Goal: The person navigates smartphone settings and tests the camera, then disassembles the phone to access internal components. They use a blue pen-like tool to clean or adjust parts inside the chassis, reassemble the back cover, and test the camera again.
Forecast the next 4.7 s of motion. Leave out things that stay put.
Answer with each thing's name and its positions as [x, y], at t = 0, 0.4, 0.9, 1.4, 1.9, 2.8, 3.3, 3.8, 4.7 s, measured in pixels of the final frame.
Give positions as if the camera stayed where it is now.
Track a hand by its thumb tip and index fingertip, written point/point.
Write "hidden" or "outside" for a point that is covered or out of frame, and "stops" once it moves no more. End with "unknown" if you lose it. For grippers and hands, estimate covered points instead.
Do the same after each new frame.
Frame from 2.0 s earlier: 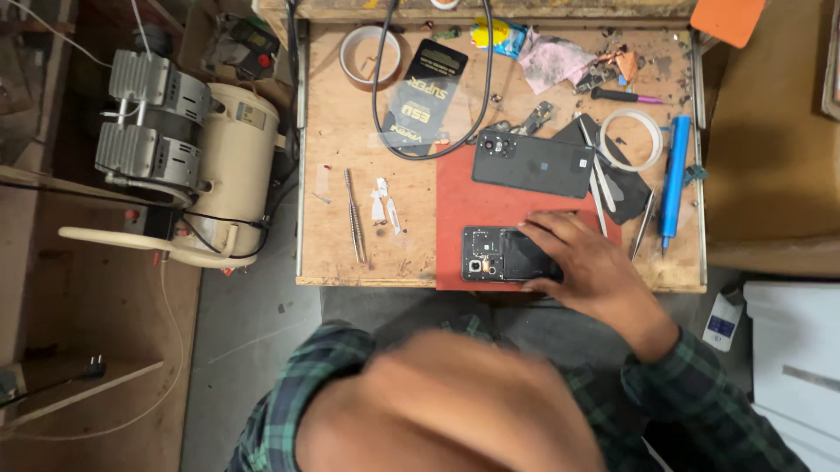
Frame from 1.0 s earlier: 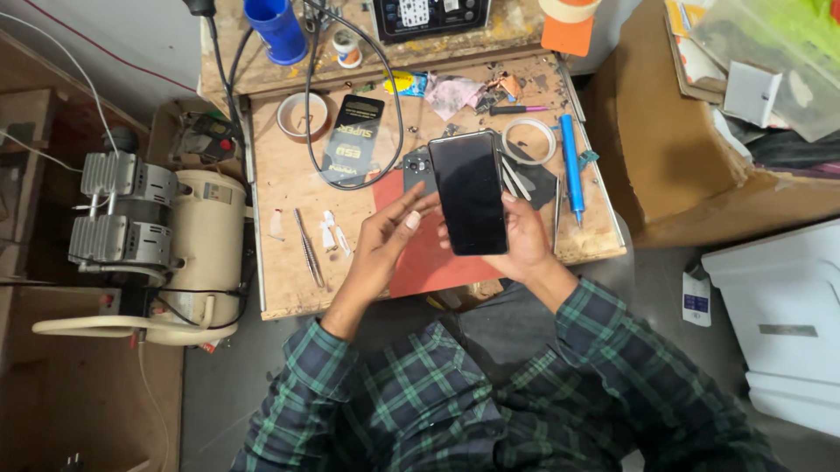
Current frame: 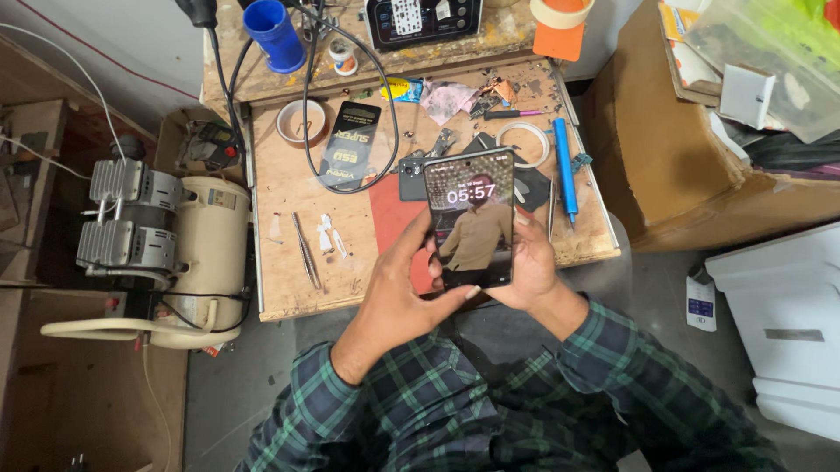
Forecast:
smartphone without back cover: [472, 219] [462, 234] [466, 235] [467, 242] [486, 231] [494, 247] stops
left hand: [470, 289]/[437, 202] [459, 265]/[446, 228] [481, 290]/[427, 200] [505, 304]/[412, 206] [494, 318]/[404, 192] [491, 322]/[411, 215] [490, 320]/[406, 212] [490, 321]/[409, 217] [491, 321]/[404, 204]
right hand: [520, 209]/[449, 219] [513, 226]/[455, 222] [514, 223]/[469, 203] [517, 229]/[467, 209] [547, 233]/[494, 197] [559, 245]/[502, 200] [556, 242]/[497, 201] [558, 242]/[495, 205] [559, 232]/[496, 189]

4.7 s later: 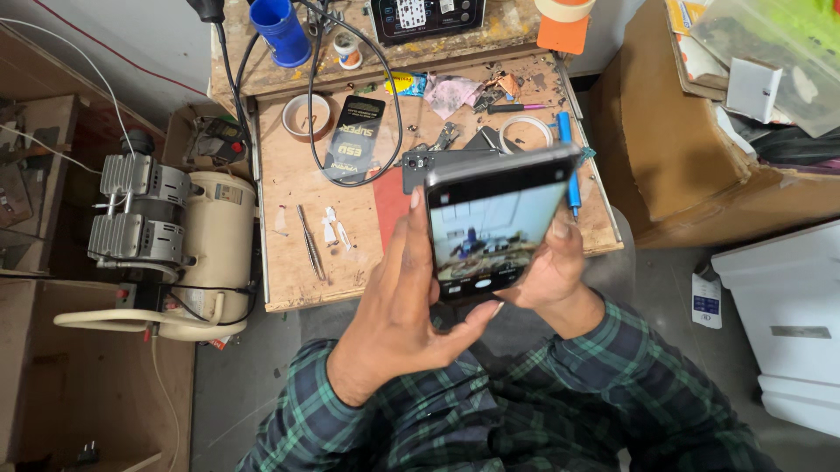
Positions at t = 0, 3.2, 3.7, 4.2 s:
smartphone without back cover: [492, 227] [780, 90] [773, 91] [772, 95]
right hand: [561, 219]/[498, 177] outside/[778, 105] outside/[775, 110] [838, 159]/[769, 127]

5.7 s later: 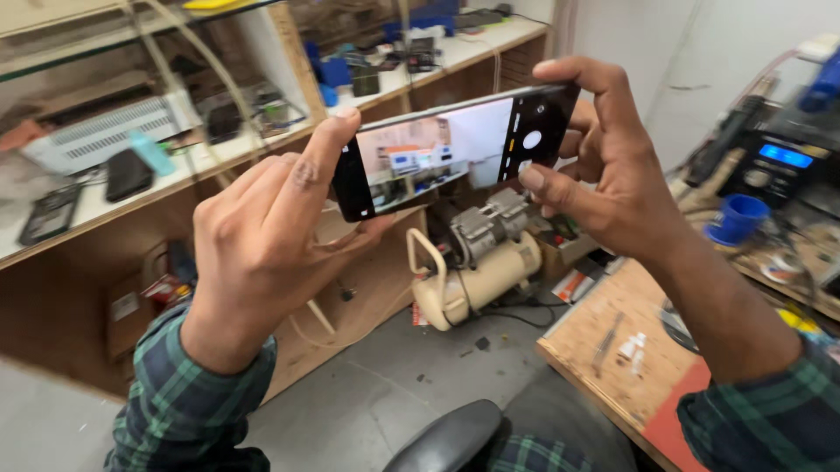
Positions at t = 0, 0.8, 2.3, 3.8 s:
smartphone without back cover: [453, 152] [410, 170] [428, 177] [432, 181]
left hand: [384, 217]/[347, 109] [329, 226]/[276, 135] [356, 226]/[299, 143] [351, 231]/[303, 140]
right hand: [525, 177]/[551, 75] [490, 183]/[518, 90] [518, 168]/[536, 104] [515, 207]/[542, 109]

